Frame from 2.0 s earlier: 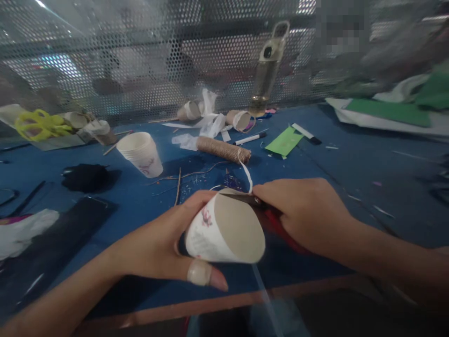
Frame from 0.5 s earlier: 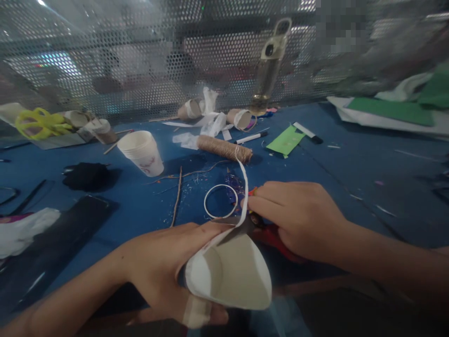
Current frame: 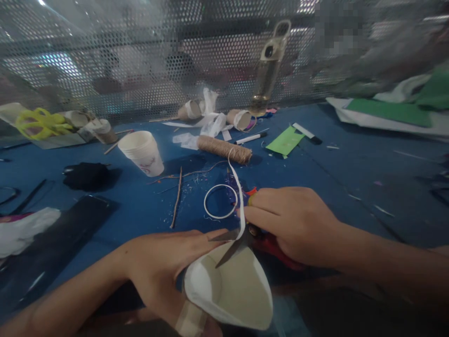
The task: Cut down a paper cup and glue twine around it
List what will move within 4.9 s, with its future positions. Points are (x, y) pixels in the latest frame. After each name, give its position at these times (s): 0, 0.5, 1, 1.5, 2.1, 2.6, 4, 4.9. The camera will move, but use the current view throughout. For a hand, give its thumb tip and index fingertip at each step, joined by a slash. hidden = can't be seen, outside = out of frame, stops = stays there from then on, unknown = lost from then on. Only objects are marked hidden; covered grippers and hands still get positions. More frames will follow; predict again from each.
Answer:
white printed paper cup: (229, 286) (225, 219) (224, 242) (226, 254) (239, 296) (241, 303) (231, 263) (229, 241)
red and yellow handled scissors: (257, 239) (267, 207) (268, 218) (264, 224) (256, 241) (238, 267) (252, 222) (259, 214)
thin white paper strip: (240, 193) (247, 170) (250, 177) (249, 182) (252, 195) (262, 208) (267, 168) (271, 166)
left hand: outside/(227, 302) (229, 258)/(229, 189) (222, 292)/(242, 210) (217, 310)/(256, 234) outside/(242, 259) (227, 325)/(234, 272) (223, 303)/(241, 225) (222, 269)/(234, 202)
right hand: (259, 211)/(255, 229) (269, 194)/(266, 205) (267, 196)/(262, 213) (263, 198)/(256, 214) (252, 214)/(251, 218) (236, 229)/(238, 220) (257, 200)/(251, 206) (267, 193)/(257, 202)

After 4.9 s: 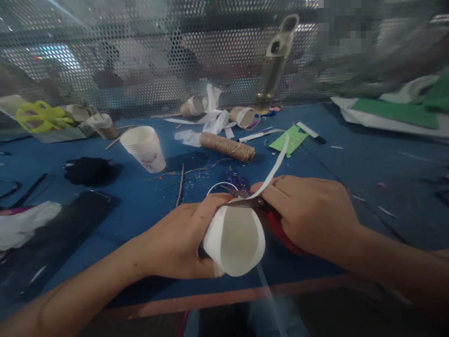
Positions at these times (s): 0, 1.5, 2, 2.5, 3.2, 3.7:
white printed paper cup: (234, 239) (224, 233) (214, 210) (200, 243) (203, 239) (205, 233)
red and yellow handled scissors: (268, 212) (303, 180) (288, 164) (276, 161) (259, 157) (272, 139)
thin white paper strip: (279, 163) (268, 156) (248, 166) (244, 164) (238, 162) (238, 162)
left hand: (226, 266)/(239, 200) (222, 287)/(241, 224) (216, 256)/(229, 208) (179, 309)/(216, 234) (185, 301)/(217, 238) (184, 300)/(218, 231)
right hand: (273, 191)/(262, 200) (267, 161)/(255, 147) (261, 163)/(267, 149) unknown

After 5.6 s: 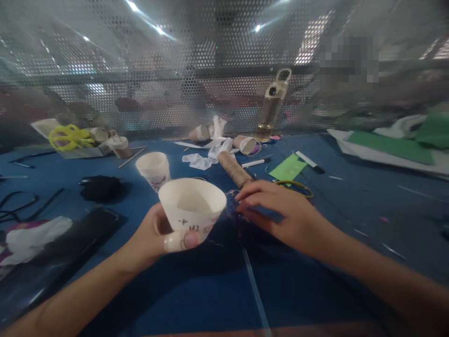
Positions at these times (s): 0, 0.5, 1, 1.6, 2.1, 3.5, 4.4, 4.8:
white printed paper cup: (192, 210) (153, 171) (152, 167) (179, 183) (210, 217) (215, 229) (204, 218) (196, 211)
blue hot glue gun: (249, 223) (264, 214) (280, 204) (274, 168) (284, 181) (273, 190) (266, 199) (271, 205)
thin white paper strip: (240, 193) (240, 193) (241, 188) (243, 183) (245, 176) hidden hidden hidden
left hand: (198, 233)/(204, 195) (169, 179)/(171, 167) (167, 176)/(164, 161) (188, 200)/(189, 181) (214, 248)/(225, 207) (219, 254)/(215, 214) (201, 206)/(206, 192) (207, 208)/(207, 193)

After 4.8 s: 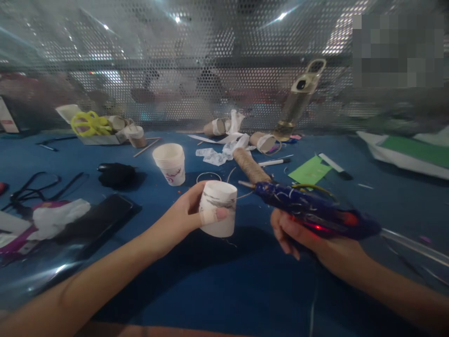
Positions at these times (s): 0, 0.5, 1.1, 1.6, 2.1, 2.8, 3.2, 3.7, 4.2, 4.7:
white printed paper cup: (218, 209) (221, 210) (226, 227) (226, 233) (224, 234) (217, 208) (205, 195) (230, 232) (249, 255) (247, 215)
blue hot glue gun: (316, 212) (315, 223) (323, 240) (323, 259) (314, 267) (295, 256) (264, 249) (265, 245) stops
left hand: (233, 208)/(229, 190) (232, 211)/(227, 191) (231, 208)/(240, 211) (231, 205)/(249, 214) (230, 204)/(248, 215) (217, 190)/(228, 200) (201, 178)/(211, 171) (232, 239)/(238, 192) (259, 282)/(262, 222) (230, 204)/(235, 190)
right hand: (279, 220)/(280, 238) (274, 225)/(293, 243) (280, 234)/(288, 242) (285, 236)/(285, 242) (286, 235)/(286, 247) (291, 231)/(286, 241) (265, 249)/(254, 233) (263, 218)/(252, 196) (281, 216)/(272, 220) (288, 195)/(277, 195)

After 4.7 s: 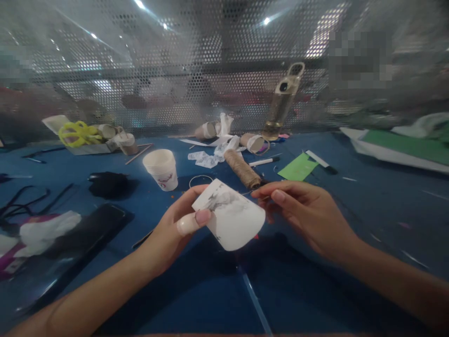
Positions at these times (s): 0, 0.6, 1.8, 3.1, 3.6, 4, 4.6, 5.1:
white printed paper cup: (230, 215) (212, 219) (231, 239) (230, 243) stops
left hand: (212, 206)/(220, 192) (208, 203)/(219, 191) (240, 240)/(237, 206) (243, 254)/(240, 208) (245, 252)/(240, 210) (249, 257)/(243, 211) stops
right hand: (267, 194)/(258, 195) (340, 149)/(333, 151) (253, 236)/(267, 251) (250, 239)/(267, 252) (252, 238)/(262, 239) (254, 242)/(257, 244) stops

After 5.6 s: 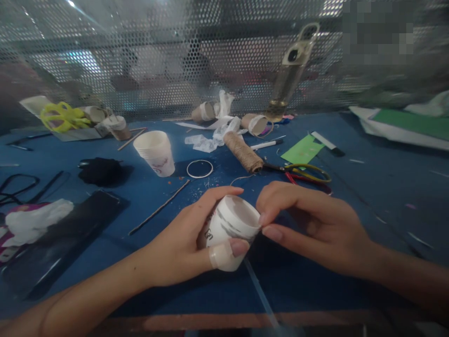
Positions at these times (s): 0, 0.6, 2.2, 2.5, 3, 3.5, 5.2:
white printed paper cup: (232, 232) (232, 231) (190, 183) (188, 182) (183, 176) (201, 195) (209, 206)
blue hot glue gun: (260, 249) (260, 249) (260, 249) (254, 235) (275, 253) (299, 217) (325, 234)
left hand: (249, 245)/(244, 194) (248, 244)/(244, 194) (183, 167)/(186, 150) (182, 165)/(185, 147) (182, 160)/(182, 146) (206, 185)/(204, 163) (219, 195)/(214, 171)

